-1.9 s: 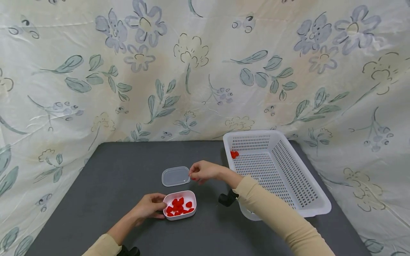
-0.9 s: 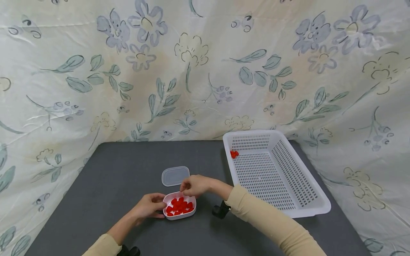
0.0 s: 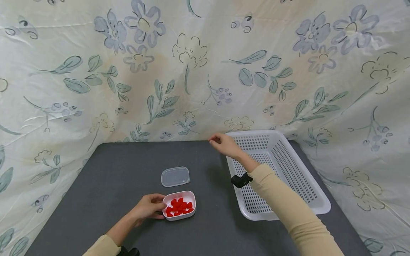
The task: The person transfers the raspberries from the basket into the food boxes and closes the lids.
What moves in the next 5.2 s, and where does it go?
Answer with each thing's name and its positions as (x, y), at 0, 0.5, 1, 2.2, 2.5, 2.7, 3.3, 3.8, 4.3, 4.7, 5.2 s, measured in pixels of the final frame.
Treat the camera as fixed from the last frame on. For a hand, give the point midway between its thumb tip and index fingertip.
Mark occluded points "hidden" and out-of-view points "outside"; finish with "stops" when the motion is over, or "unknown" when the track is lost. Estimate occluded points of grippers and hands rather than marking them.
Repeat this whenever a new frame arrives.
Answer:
red raspberry: hidden hidden hidden hidden hidden hidden (234, 162) (233, 159) (234, 156) (233, 151) (222, 151)
right hand: (211, 142) (229, 140) (239, 150) (239, 160) (237, 157) (236, 158) (235, 158) (233, 156) (235, 152) (233, 148) (222, 149)

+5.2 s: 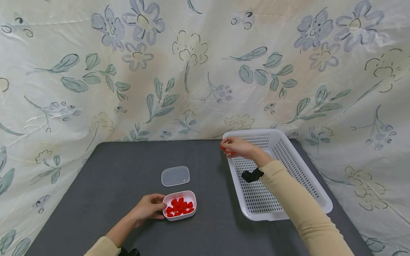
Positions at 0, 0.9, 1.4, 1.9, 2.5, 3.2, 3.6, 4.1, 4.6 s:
red raspberry: (223, 149) (191, 173) (179, 192) (173, 204) (174, 203) hidden hidden hidden hidden
right hand: (223, 146) (190, 173) (179, 194) (176, 204) (180, 184) (211, 143) (230, 138) (239, 148) (241, 153)

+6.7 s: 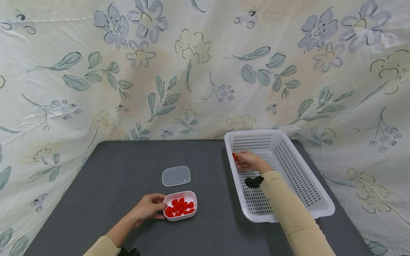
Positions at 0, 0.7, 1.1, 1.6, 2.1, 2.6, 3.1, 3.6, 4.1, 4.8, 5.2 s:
red raspberry: (235, 157) (233, 147) (224, 148) (207, 159) (192, 173) (181, 188) (172, 203) (173, 203) hidden hidden hidden
right hand: (236, 156) (233, 146) (223, 147) (206, 157) (191, 171) (180, 188) (174, 203) (175, 198) (187, 167) (219, 135) (232, 137)

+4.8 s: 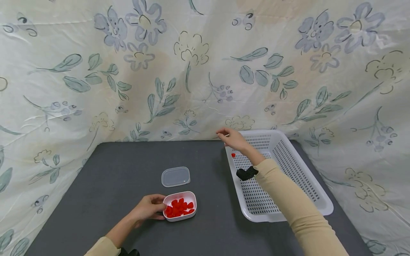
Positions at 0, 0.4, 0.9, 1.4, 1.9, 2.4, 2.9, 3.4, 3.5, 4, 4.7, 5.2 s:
red raspberry: (233, 155) (233, 155) (233, 155) (233, 155) (233, 156) (235, 159) (236, 153) (234, 148) (232, 149) (215, 157) (189, 188) (181, 200)
right hand: (218, 135) (232, 136) (239, 147) (238, 152) (235, 154) (234, 156) (236, 152) (234, 147) (232, 147) (214, 158) (190, 189) (183, 201)

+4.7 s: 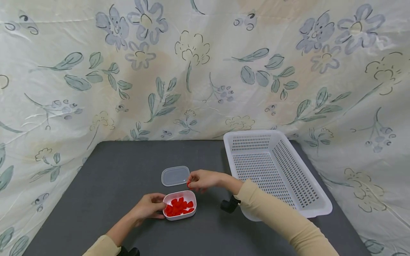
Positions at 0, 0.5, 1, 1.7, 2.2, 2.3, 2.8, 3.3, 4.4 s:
red raspberry: (189, 185) (181, 197) (181, 201) hidden hidden hidden hidden hidden hidden
left hand: (168, 203) (168, 203) (168, 203) (168, 203) (164, 187) (163, 183) (161, 175) (162, 175) (157, 180)
right hand: (189, 187) (183, 199) (183, 206) (182, 188) (187, 172) (187, 171) (189, 170) (188, 171) (187, 173)

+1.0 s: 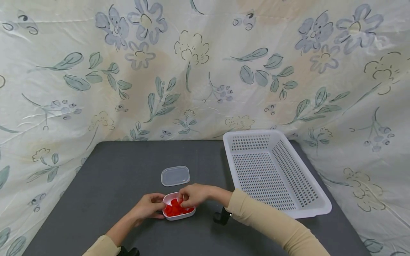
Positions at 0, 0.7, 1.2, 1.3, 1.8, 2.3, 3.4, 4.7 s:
translucent plastic lid: (176, 176) (176, 176) (176, 176) (176, 176) (175, 176) (176, 176) (173, 180) (179, 203)
left hand: (168, 203) (168, 203) (163, 187) (162, 183) (161, 175) (162, 175) (157, 180) (165, 208)
right hand: (183, 206) (182, 188) (186, 172) (186, 170) (188, 170) (188, 171) (187, 172) (189, 206)

